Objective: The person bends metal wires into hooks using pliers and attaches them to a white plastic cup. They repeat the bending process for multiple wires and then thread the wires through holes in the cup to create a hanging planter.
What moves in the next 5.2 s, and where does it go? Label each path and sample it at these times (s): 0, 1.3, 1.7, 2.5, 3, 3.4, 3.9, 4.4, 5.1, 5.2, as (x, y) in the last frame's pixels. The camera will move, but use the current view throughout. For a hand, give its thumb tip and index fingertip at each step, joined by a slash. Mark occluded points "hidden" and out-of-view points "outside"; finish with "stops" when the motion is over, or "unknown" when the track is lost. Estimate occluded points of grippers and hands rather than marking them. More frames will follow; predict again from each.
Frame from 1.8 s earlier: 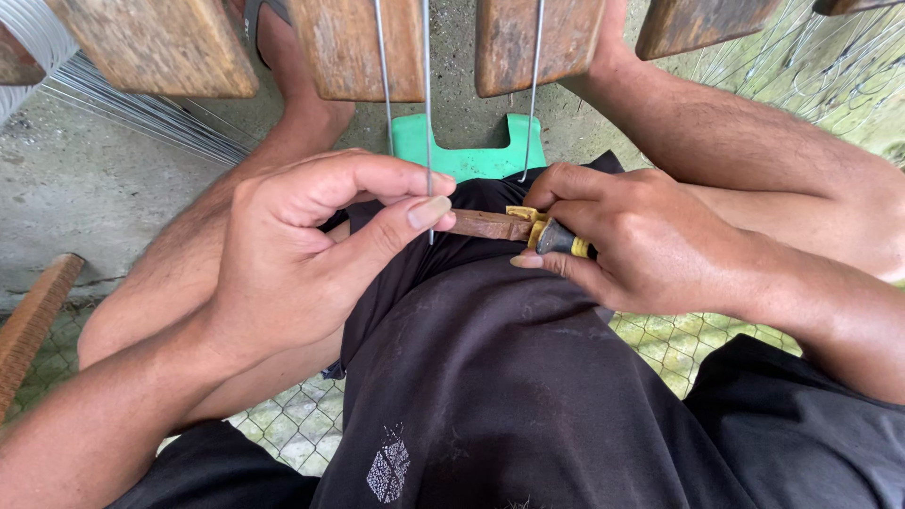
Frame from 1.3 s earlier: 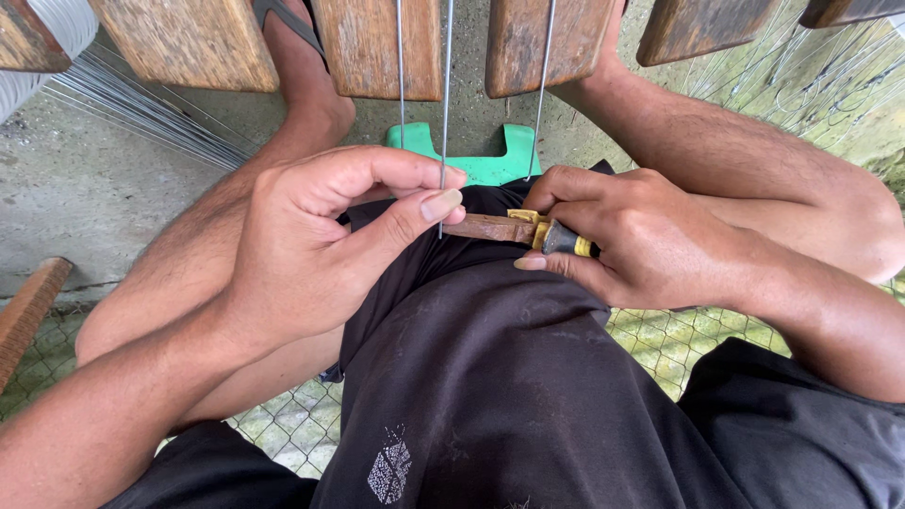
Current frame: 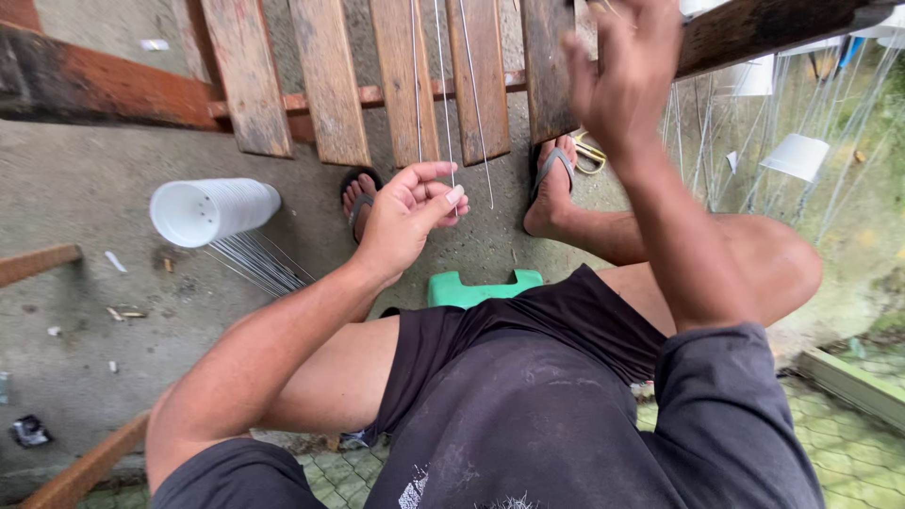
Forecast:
three-strand metal wire hanger: (444, 85) (464, 56) (466, 34) (461, 95) (461, 113) (473, 133) stops
white plastic cup: (187, 213) (187, 213) (184, 216) (188, 277) (386, 254) (440, 259) (458, 232) (465, 224) (462, 235) (462, 234)
left hand: (452, 195)/(454, 170) (143, 189)/(117, 184) (162, 202)/(146, 207) (151, 291)/(156, 271) (381, 315)/(363, 293) (423, 281)/(428, 257) (453, 240)/(458, 219) (462, 245)/(468, 223) (484, 245)/(474, 235) (483, 243)/(475, 234)
right hand: (564, 29)/(592, 11) (475, 146)/(471, 142) (486, 151)/(484, 148) (472, 164)/(470, 160) (466, 161)/(464, 159) (477, 174)/(478, 167) (473, 197)/(480, 190) (471, 204)/(475, 187) stops

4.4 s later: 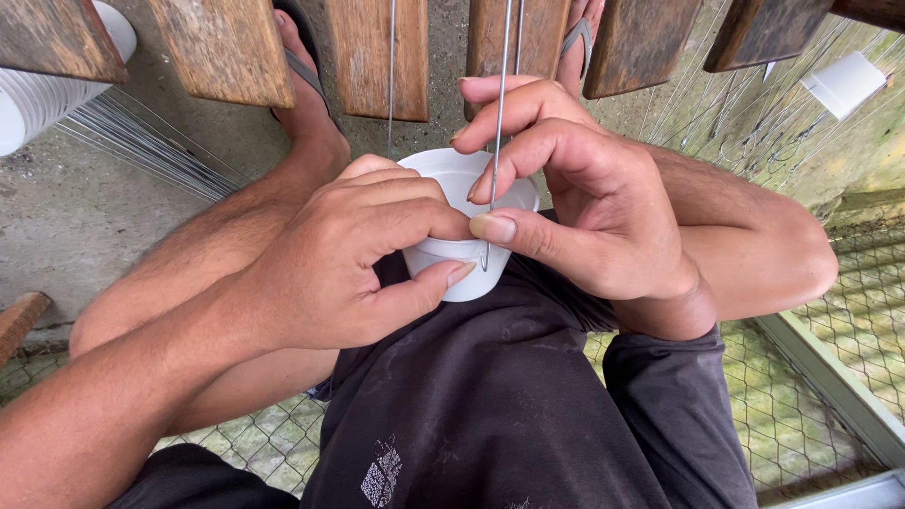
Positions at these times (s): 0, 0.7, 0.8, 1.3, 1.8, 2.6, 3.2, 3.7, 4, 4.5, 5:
three-strand metal wire hanger: (502, 92) (498, 99) (499, 99) (451, 91) (457, 74) (426, 159) (391, 163) (360, 176) (368, 172) (385, 166) (370, 169)
white plastic cup: (460, 226) (453, 238) (452, 239) (445, 241) (435, 252) (392, 300) (392, 291) (392, 294) (388, 292) (387, 287) (382, 264)
left hand: (457, 278)/(469, 248) (489, 279)/(476, 263) (488, 278)/(477, 262) (461, 256)/(465, 225) (401, 238)/(409, 224) (311, 270)/(333, 276) (313, 272)/(330, 271) (320, 282)/(336, 280) (315, 280)/(330, 273) (310, 262)/(326, 264) (314, 243)/(329, 239)
right hand: (482, 231)/(493, 206) (477, 232)/(490, 211) (480, 231)/(493, 211) (498, 162)/(489, 126) (531, 186)/(515, 147) (455, 296)/(457, 263) (459, 281)/(448, 254) (461, 287)/(436, 270) (458, 277)/(434, 259) (452, 268)/(440, 224) (466, 250)/(449, 199)

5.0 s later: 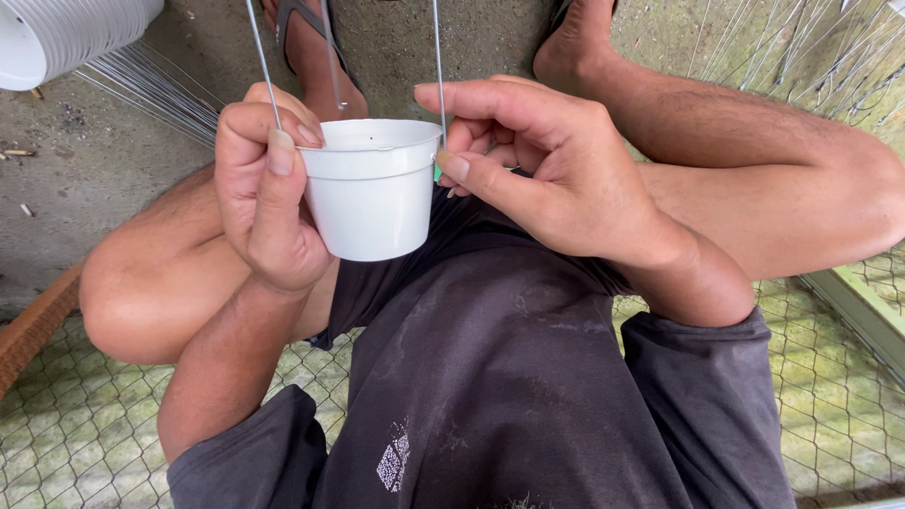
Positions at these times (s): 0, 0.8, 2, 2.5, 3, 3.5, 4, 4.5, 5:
three-strand metal wire hanger: (339, 64) (388, 66) (388, 27) outside outside outside hidden hidden hidden
white plastic cup: (371, 189) (383, 210) (407, 171) (411, 160) (411, 127) (459, 215) (474, 286) (404, 138) (419, 120)
left hand: (284, 148)/(307, 152) (302, 160)/(320, 171) (395, 151)/(375, 89) (383, 130)/(383, 81) (375, 79)/(390, 45) (439, 234)/(439, 98) (163, 471)/outside (45, 65)/outside (6, 35)/outside
right hand: (451, 163)/(429, 101) (450, 177)/(447, 158) (498, 117)/(507, 77) (462, 93)/(447, 69) (458, 47)/(444, 22) (579, 178)/(572, 150) (753, 377)/(768, 355) unknown

